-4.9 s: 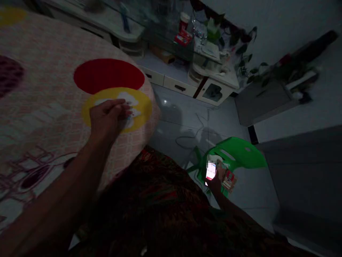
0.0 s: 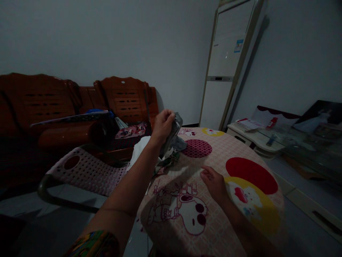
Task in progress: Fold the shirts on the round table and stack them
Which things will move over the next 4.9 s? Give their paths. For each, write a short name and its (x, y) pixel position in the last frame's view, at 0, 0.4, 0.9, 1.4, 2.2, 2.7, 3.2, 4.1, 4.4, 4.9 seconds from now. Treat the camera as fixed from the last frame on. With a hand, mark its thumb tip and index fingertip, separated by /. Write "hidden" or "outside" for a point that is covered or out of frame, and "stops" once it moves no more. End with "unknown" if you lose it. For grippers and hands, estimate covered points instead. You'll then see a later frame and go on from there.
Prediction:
gray shirt with white sleeves: (172, 137) (179, 162) (191, 175) (187, 177) (213, 164) (208, 169) (216, 164) (218, 158) (221, 150) (219, 194)
left hand: (175, 112)/(174, 116) (229, 170)/(229, 170) (189, 163)/(198, 158) (187, 164)/(194, 164) (184, 134)/(186, 134) (183, 162)/(185, 154) (186, 144)/(184, 146) (186, 145)/(189, 140) (185, 132)/(184, 129) (188, 139)/(188, 136)
right hand: (201, 174)/(200, 167) (189, 164)/(189, 160) unknown

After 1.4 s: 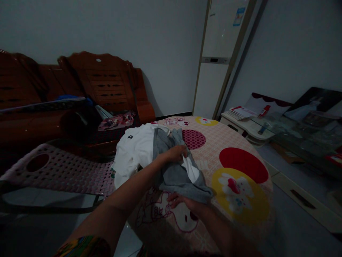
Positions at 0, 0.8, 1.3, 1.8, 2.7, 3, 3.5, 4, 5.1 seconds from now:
gray shirt with white sleeves: (179, 170) (206, 157) (201, 161) (209, 156) (212, 150) (217, 144) (213, 190) (201, 180) (199, 169)
left hand: (179, 157)/(186, 158) (175, 126)/(176, 125) (175, 156)/(177, 146) (177, 136)/(176, 139) (177, 138)/(181, 132) (174, 124)/(172, 120) (178, 132)/(179, 128) (175, 129)/(177, 122) (167, 128)/(166, 124)
right hand: (181, 204)/(175, 195) (239, 156)/(237, 161) (228, 181)/(230, 177) (245, 159)/(242, 155) (245, 154)/(242, 152) unknown

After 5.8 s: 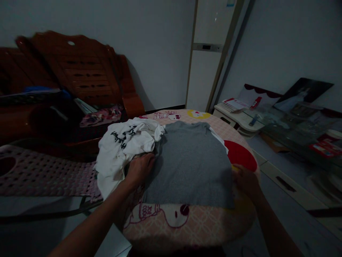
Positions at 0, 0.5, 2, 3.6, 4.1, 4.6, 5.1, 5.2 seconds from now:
left hand: (153, 160)/(154, 157) (152, 166)/(153, 154) (180, 165)/(182, 156) (180, 166)/(182, 156) (180, 166)/(183, 157) (171, 126)/(173, 124) (168, 128)/(168, 124) (167, 127)/(168, 125)
right hand: (232, 170)/(231, 166) (225, 183)/(227, 172) (229, 143)/(226, 145) (228, 141)/(228, 138) (226, 140)/(224, 137) (205, 129)/(204, 130) (196, 123)/(194, 124) (197, 124)/(194, 124)

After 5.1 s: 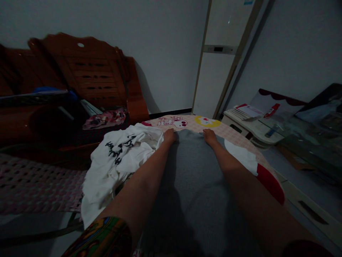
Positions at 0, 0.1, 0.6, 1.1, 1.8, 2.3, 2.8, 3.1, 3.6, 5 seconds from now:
gray shirt with white sleeves: (195, 184) (195, 184) (194, 185) (198, 182) (196, 184) (201, 189) (201, 192) (201, 189) (202, 189) (209, 190)
left hand: (173, 137)/(173, 131) (173, 135)/(173, 132) (171, 133)/(173, 129) (175, 151)/(178, 139) (157, 143)/(157, 140) (182, 147)/(185, 144) (164, 205)/(164, 197) (158, 200)/(160, 200) (164, 193)/(170, 187) (188, 192)/(192, 172)
right hand: (205, 132)/(202, 133) (206, 133)/(203, 133) (208, 133)/(205, 129) (197, 166)/(193, 161) (202, 174)/(196, 172) (198, 170)/(192, 166) unknown

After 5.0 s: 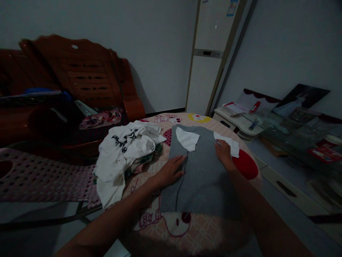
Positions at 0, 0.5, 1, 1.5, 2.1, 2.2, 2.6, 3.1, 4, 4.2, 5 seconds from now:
gray shirt with white sleeves: (200, 170) (201, 169) (202, 169) (203, 170) (194, 168) (194, 169) (193, 168) stops
left hand: (183, 173)/(186, 158) (204, 160)/(206, 148) (212, 146)/(207, 137) (213, 143)/(212, 140) unknown
right hand: (216, 144)/(215, 140) (234, 148)/(233, 147) (223, 155)/(221, 153) (230, 172)/(228, 165) (201, 179)/(200, 167) (201, 179)/(199, 168) (204, 174)/(201, 165) (199, 177)/(195, 171) (195, 160)/(195, 151) (196, 161)/(195, 152) (206, 197)/(200, 191)

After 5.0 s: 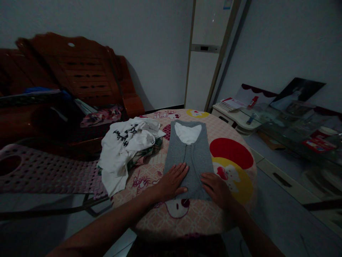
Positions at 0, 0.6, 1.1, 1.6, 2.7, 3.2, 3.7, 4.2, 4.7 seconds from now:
gray shirt with white sleeves: (189, 159) (189, 159) (189, 159) (189, 159) (190, 145) (189, 144) (189, 141) stops
left hand: (187, 191)/(190, 170) (180, 198)/(190, 185) (167, 194)/(184, 179) (163, 193)/(180, 181) (177, 148)/(172, 152) (174, 142)/(174, 141) (174, 134)/(175, 132) (176, 135)/(176, 132) (184, 154)/(186, 145)
right hand: (204, 186)/(198, 181) (204, 200)/(196, 190) (209, 200)/(199, 189) (208, 198)/(199, 189) (209, 149)/(206, 146) (205, 144)/(203, 142) (207, 136)/(204, 135) (205, 136)/(204, 133) (195, 151)/(194, 145)

